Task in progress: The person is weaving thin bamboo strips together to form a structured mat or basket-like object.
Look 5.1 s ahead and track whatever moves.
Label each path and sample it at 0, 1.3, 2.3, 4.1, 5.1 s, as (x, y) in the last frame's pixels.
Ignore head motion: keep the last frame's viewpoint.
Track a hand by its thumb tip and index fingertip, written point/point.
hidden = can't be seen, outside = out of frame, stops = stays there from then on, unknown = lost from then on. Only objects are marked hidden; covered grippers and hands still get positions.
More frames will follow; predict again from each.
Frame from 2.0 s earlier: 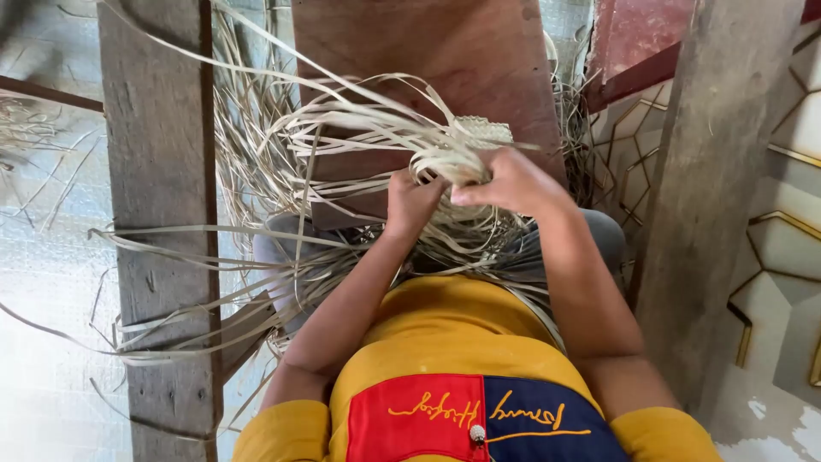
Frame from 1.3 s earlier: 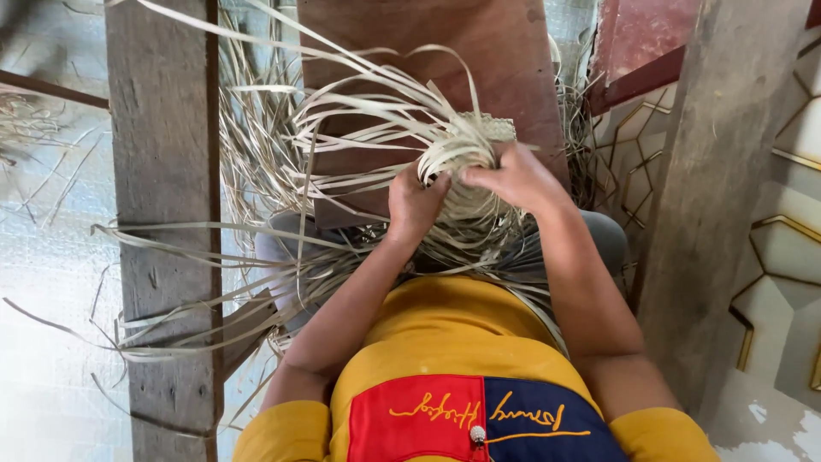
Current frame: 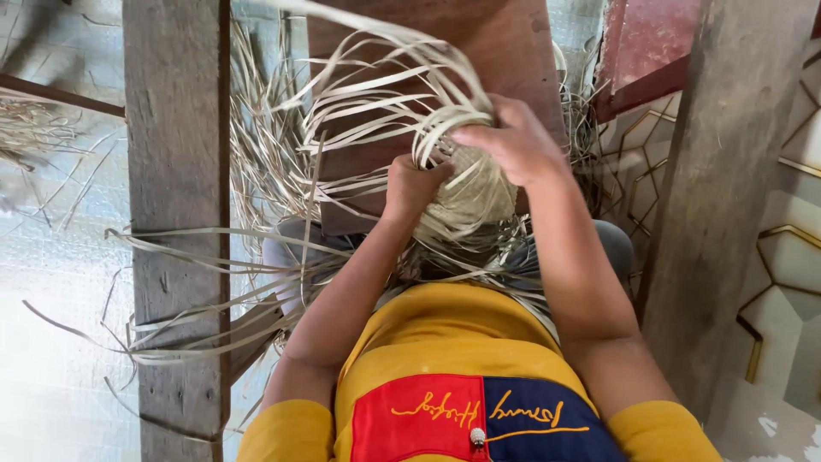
partly woven bamboo mat with loose strip ends: (470, 182) (463, 171) (459, 179) (466, 179) (465, 200)
left hand: (454, 168)/(447, 173) (404, 57)/(414, 55) outside/(288, 4) (438, 227)/(474, 184) (412, 217)/(419, 208)
right hand: (447, 138)/(454, 118) (460, 197)/(476, 191) (433, 140)/(437, 145) (659, 94)/(682, 54) (450, 185)/(443, 178)

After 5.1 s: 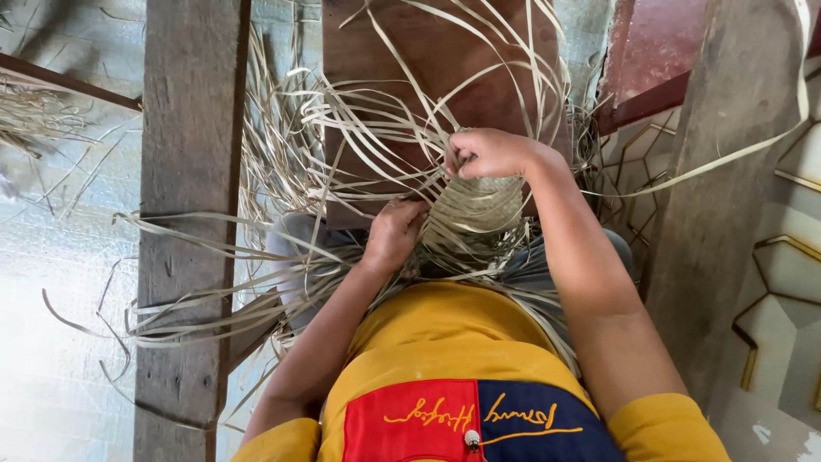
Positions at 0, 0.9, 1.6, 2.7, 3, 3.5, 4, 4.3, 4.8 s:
partly woven bamboo mat with loose strip ends: (476, 195) (477, 189) (483, 187) (461, 199) (454, 206) (461, 195) stops
left hand: (422, 211)/(430, 202) (434, 214)/(429, 209) (454, 193)/(461, 169) (424, 185)/(429, 185) (290, 149)/(298, 146) (409, 179)/(409, 170) (417, 203)/(407, 198) (416, 208)/(410, 212) (430, 203)/(419, 201)
right hand: (462, 179)/(455, 172) (470, 156)/(463, 161) (458, 165)/(464, 157) (446, 185)/(449, 177) (446, 185)/(449, 180) (445, 184)/(447, 177) (465, 165)/(471, 154) stops

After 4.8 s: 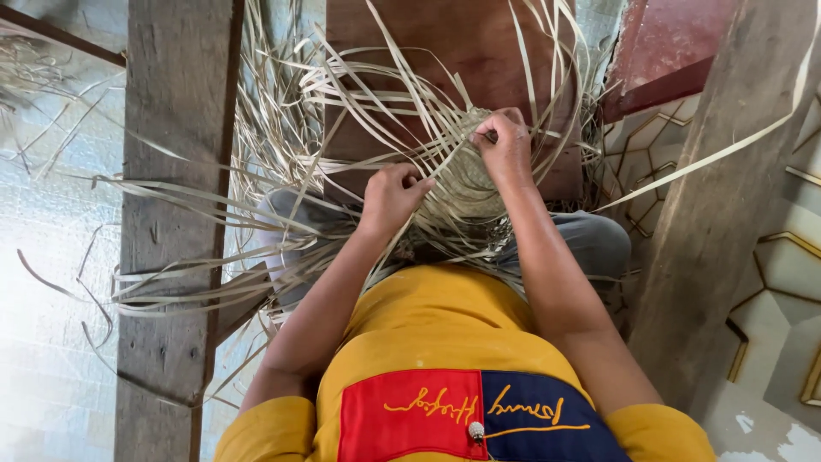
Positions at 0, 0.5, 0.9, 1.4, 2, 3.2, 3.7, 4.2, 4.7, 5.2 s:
left hand: (431, 181)/(419, 179) (424, 185)/(425, 182) (424, 188)/(422, 181) (421, 185)/(427, 186) (422, 185)/(426, 180) (436, 183)/(431, 185) (434, 179)/(433, 180) (435, 180)/(434, 183) (438, 178)/(436, 192) (447, 173)/(427, 201)
right hand: (471, 138)/(481, 133) (471, 138)/(481, 134) (427, 175)/(429, 171) (439, 204)/(446, 205) (436, 207)/(449, 205) (411, 165)/(419, 173) (415, 163)/(420, 158) (435, 197)/(449, 205) (444, 181)/(445, 193) (434, 173)/(438, 166)

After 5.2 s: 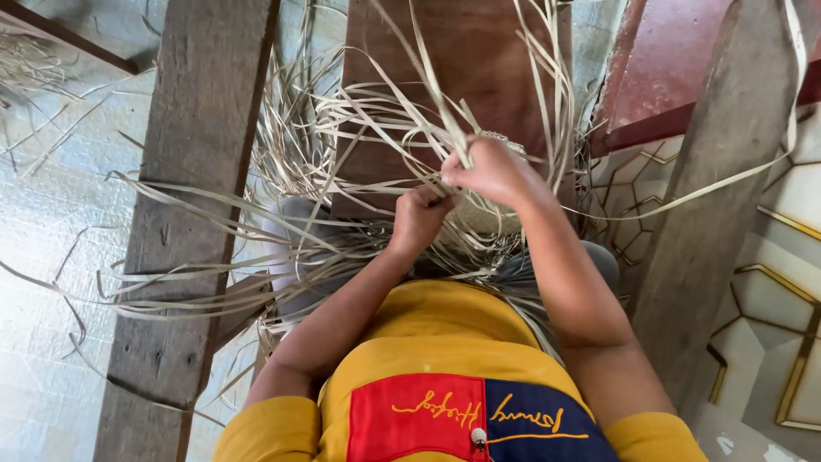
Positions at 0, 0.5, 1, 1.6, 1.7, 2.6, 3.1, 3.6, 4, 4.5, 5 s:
partly woven bamboo mat with loose strip ends: (481, 190) (482, 184) (481, 182) (482, 181) (481, 175) (489, 175) (500, 180) (496, 186) stops
left hand: (455, 191)/(435, 217) (453, 189)/(449, 207) (449, 190)/(451, 193) (453, 187)/(452, 195) (452, 187)/(454, 189) (462, 191)/(457, 192) (471, 189)/(465, 198) (478, 188)/(478, 190) (467, 191)/(466, 187) (475, 189)/(472, 189) (471, 184)/(466, 190)
right hand: (445, 190)/(448, 185) (461, 210)/(470, 213) (460, 186)/(459, 188) (448, 189)/(466, 183) (460, 189)/(473, 180) (459, 180)/(474, 190) (466, 180)/(483, 183) (475, 200)/(511, 207) (485, 197)/(502, 203) (467, 179)/(492, 172) (492, 189)/(503, 191)

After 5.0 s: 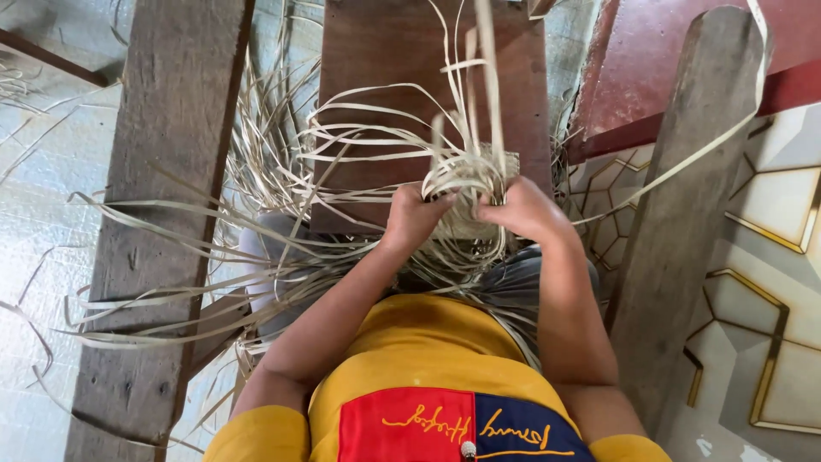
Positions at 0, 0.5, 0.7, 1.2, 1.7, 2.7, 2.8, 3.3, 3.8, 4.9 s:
left hand: (451, 200)/(446, 206) (455, 197)/(451, 192) (461, 208)/(450, 185) (461, 198)/(460, 197) (466, 194)/(457, 202) (462, 176)/(451, 179) (459, 174)/(452, 174) (329, 14)/(330, 16) (409, 209)/(419, 196) (399, 257)/(397, 258)
right hand: (472, 206)/(483, 207) (475, 195)/(486, 205) (470, 190)/(474, 185) (459, 188)/(476, 182) (481, 173)/(482, 177) (587, 156)/(607, 154) (529, 186)/(533, 197) (517, 252)/(522, 260) (522, 197)/(524, 190) (461, 209)/(457, 199)

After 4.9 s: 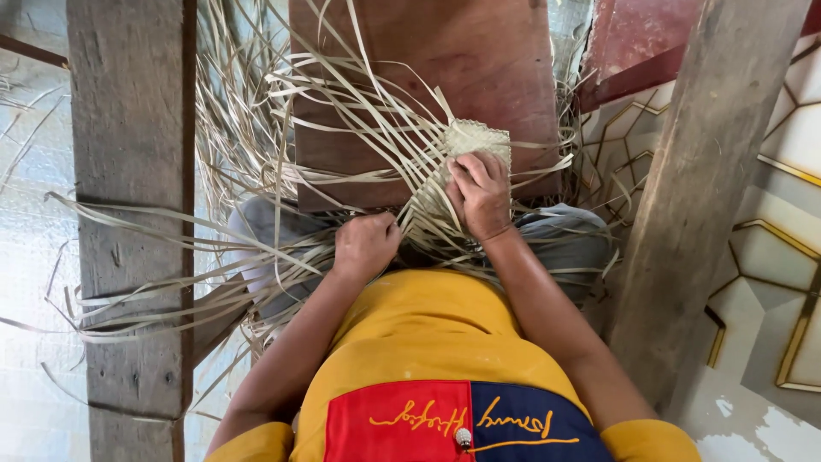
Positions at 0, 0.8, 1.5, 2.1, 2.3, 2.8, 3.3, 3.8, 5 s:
partly woven bamboo mat with loose strip ends: (463, 176) (456, 179) (450, 196) (466, 188) (463, 188) (455, 201) (454, 193) (451, 197) (453, 186)
left hand: (393, 229)/(392, 230) (350, 228)/(360, 206) (381, 180)/(386, 189) (439, 200)/(459, 182) (440, 185)/(437, 152) (262, 78)/outside (421, 168)/(427, 160) (120, 109)/(128, 126) (403, 193)/(398, 186)
right hand: (452, 173)/(447, 162) (449, 173)/(446, 166) (447, 154)/(433, 155) (442, 162)/(453, 158) (443, 166)/(442, 158) (438, 160)/(440, 159) (438, 163)/(440, 154) (436, 161)/(439, 163) (455, 150)/(458, 146)

